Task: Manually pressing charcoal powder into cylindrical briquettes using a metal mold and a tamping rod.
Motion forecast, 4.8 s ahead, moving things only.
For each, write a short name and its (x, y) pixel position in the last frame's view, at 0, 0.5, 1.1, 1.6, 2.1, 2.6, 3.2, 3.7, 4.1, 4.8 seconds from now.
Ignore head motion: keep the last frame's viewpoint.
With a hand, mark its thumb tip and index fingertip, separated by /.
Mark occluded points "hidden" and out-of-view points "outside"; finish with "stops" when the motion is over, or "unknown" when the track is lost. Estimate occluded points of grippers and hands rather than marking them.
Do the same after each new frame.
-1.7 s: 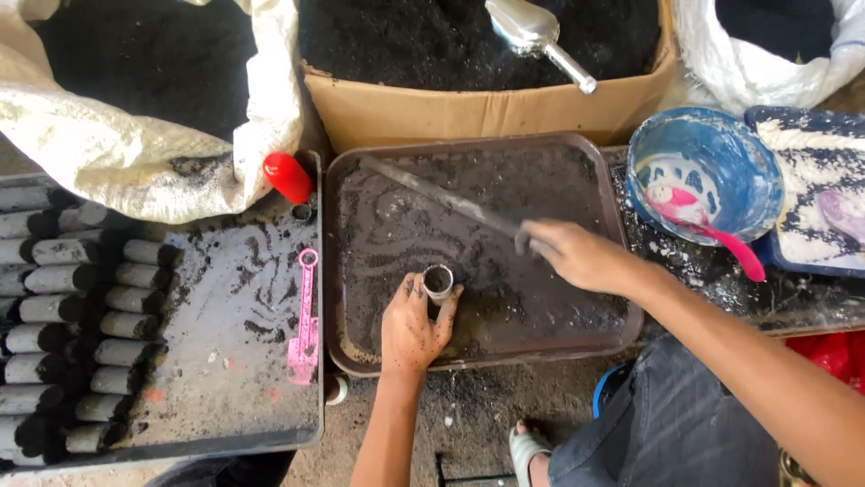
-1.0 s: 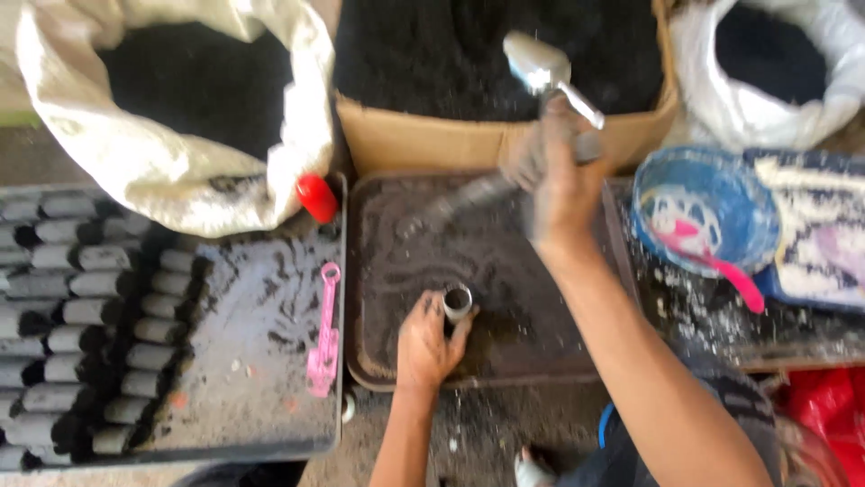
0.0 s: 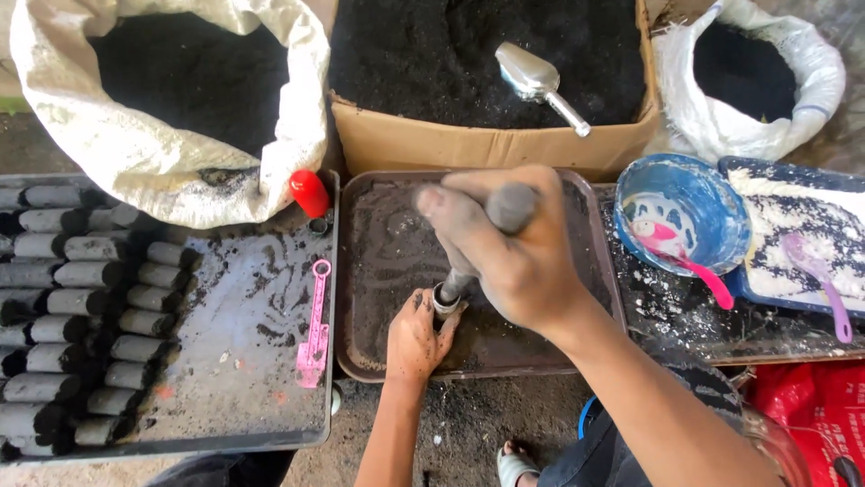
dark tamping rod: (476, 254) (482, 287) (502, 256) (492, 248) (482, 240) (473, 233) (496, 198) (455, 196) (511, 228) (483, 206)
left hand: (460, 308)/(438, 304) (427, 323)/(421, 279) (510, 175)/(569, 90) (539, 104)/(510, 214) (509, 144)/(506, 205) (485, 298)/(419, 246) (467, 288)/(449, 302) (470, 279)/(456, 290) (476, 286)/(471, 281) (466, 284)/(450, 302)
right hand: (427, 198)/(455, 271) (456, 213)/(496, 277) (456, 191)/(459, 243) (441, 184)/(457, 228) (433, 192)/(453, 233) (431, 188)/(480, 245) (475, 110)/(560, 133) (399, 201)/(450, 232) (468, 212)/(504, 248) (428, 211)/(470, 240)

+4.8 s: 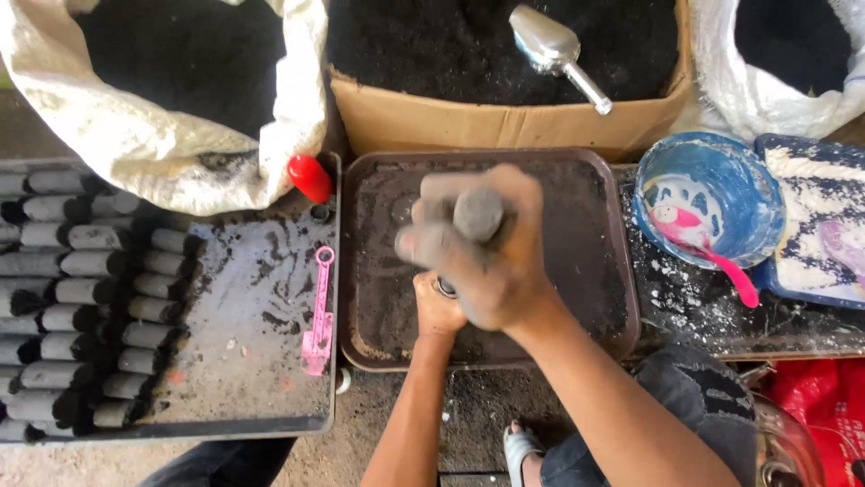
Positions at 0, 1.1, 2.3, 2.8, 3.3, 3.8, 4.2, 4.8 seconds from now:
dark tamping rod: (472, 227) (470, 305) (522, 302) (641, 322) (523, 285) (481, 289) (479, 294) (459, 226)
left hand: (468, 278)/(451, 298) (467, 282)/(458, 284) (479, 282)/(469, 290) (477, 275)/(470, 285) (476, 276)/(466, 287) (473, 277)/(458, 293) (474, 280)/(457, 294) (479, 283)/(463, 288)
right hand: (406, 239)/(456, 267) (452, 226)/(503, 268) (472, 274)/(520, 318) unknown

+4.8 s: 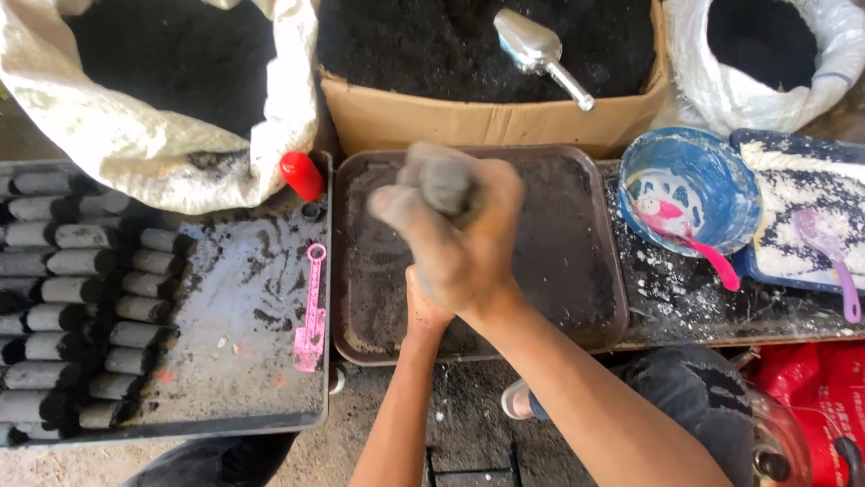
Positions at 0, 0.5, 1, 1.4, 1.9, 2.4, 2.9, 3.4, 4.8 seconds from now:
metal tube mold: (437, 272) (435, 268) (428, 259) (428, 261) (427, 264) (426, 265) (429, 272) (424, 265) (419, 265)
dark tamping rod: (445, 192) (475, 194) (471, 181) (458, 178) (427, 192) (422, 197) (461, 209) (438, 187) (386, 211)
left hand: (468, 272)/(452, 278) (466, 262)/(455, 268) (453, 260)/(439, 271) (448, 253)/(428, 262) (455, 259)/(426, 273) (449, 259)/(421, 274) (443, 264)/(440, 269) (446, 261)/(423, 274) (450, 262)/(419, 280)
right hand: (387, 199)/(441, 239) (420, 195)/(466, 236) (408, 186)/(449, 228) (397, 190)/(434, 222) (373, 181)/(423, 203) (358, 141)/(426, 168) (442, 151)/(499, 182) (400, 162)/(443, 197) (309, 184)/(370, 199)

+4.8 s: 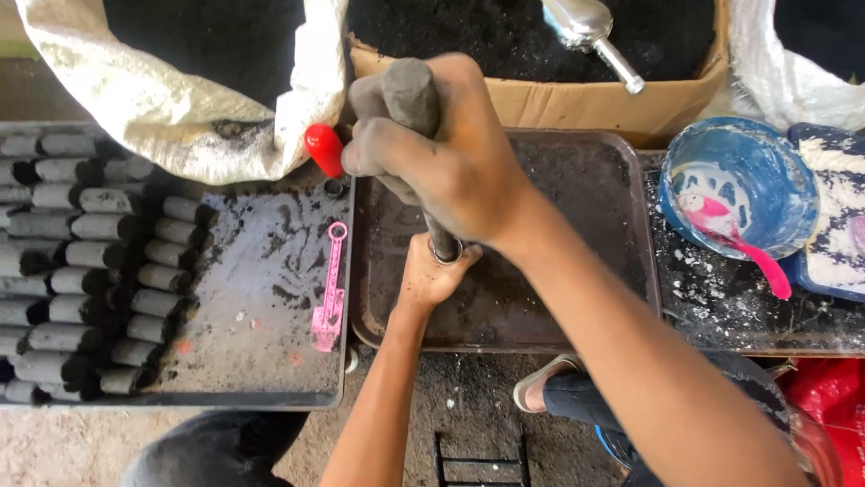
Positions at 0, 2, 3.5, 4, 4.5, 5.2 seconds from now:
metal tube mold: (445, 252) (453, 291) (489, 292) (478, 281) (471, 277) (471, 271)
dark tamping rod: (430, 189) (710, 293) (582, 251) (540, 234) (541, 233) (564, 236)
left hand: (478, 250)/(445, 267) (440, 272)/(453, 276) (472, 277)/(454, 270) (497, 285)/(488, 282) (500, 281)/(485, 269) (497, 263)/(476, 282)
right hand: (345, 155)/(412, 175) (824, 328)/(835, 342) (593, 188)/(649, 244) (498, 198)/(557, 242) (478, 237)/(529, 278) (550, 194)/(594, 227)

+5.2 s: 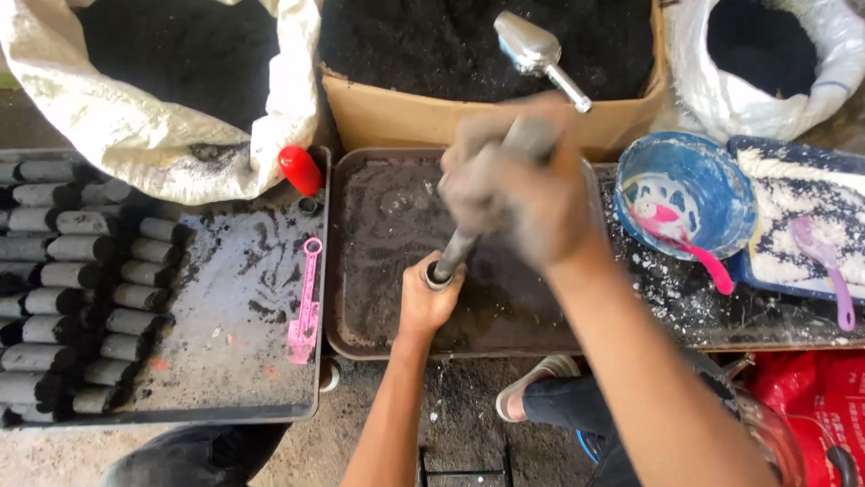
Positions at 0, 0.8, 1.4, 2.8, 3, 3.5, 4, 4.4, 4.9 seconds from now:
metal tube mold: (437, 276) (441, 313) (425, 302) (393, 236) (407, 207) (428, 234) (459, 248) (493, 246) (489, 247)
dark tamping rod: (473, 223) (524, 386) (630, 266) (520, 301) (497, 336) (474, 342) (476, 359) (494, 362) (494, 361)
left hand: (462, 268)/(442, 286) (428, 293)/(428, 300) (412, 278)/(426, 279) (368, 201)/(375, 205) (383, 171)/(387, 176) (410, 200)/(412, 202) (453, 213)/(470, 228) (495, 216)/(503, 234) (490, 217)/(497, 235)
right hand: (458, 188)/(498, 215) (605, 458)/(582, 441) (655, 256)/(688, 301) (527, 357)/(525, 382) (529, 405)/(513, 399) (497, 390)/(492, 386) (483, 435)/(490, 406) (492, 419)/(504, 397) (512, 402)/(506, 401)

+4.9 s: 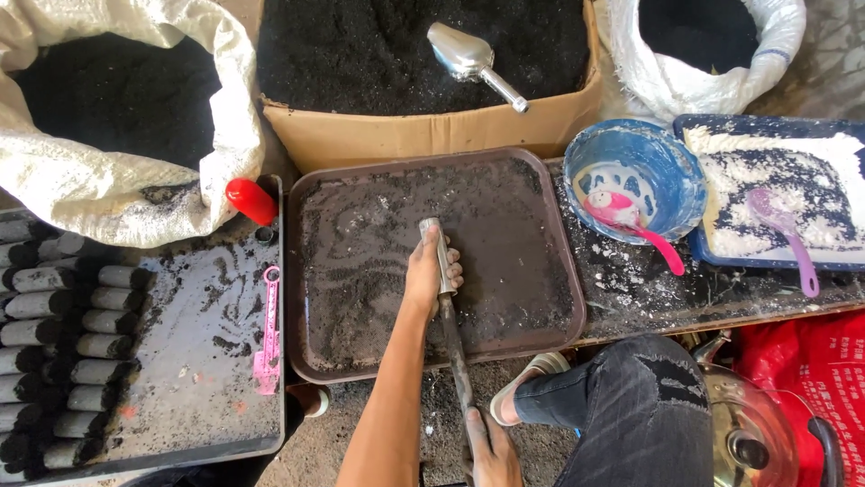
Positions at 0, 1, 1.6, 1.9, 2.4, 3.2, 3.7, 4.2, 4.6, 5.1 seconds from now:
metal tube mold: (438, 256) (439, 254) (438, 255) (439, 255) (440, 254) (440, 257) (443, 258) (445, 263) (448, 268) (488, 254)
dark tamping rod: (459, 368) (457, 362) (456, 358) (456, 356) (458, 352) (458, 351) (459, 352) (461, 353) (463, 355) (501, 343)
left hand: (434, 226)/(445, 243) (435, 224)/(445, 243) (436, 225)/(444, 242) (438, 224)/(444, 243) (439, 223)/(447, 242) (439, 226)/(447, 246) (443, 227)/(448, 246) (446, 231)/(448, 249) (446, 235)/(452, 255) (473, 228)/(457, 213)
right hand: (476, 409)/(477, 407) (471, 395)/(464, 403) (467, 392)/(456, 415) (466, 390)/(457, 420) (468, 389)/(459, 417) (468, 386)/(459, 415) (468, 384)/(461, 421) (468, 385)/(458, 419) (468, 388)/(462, 426) (509, 376)/(499, 419)

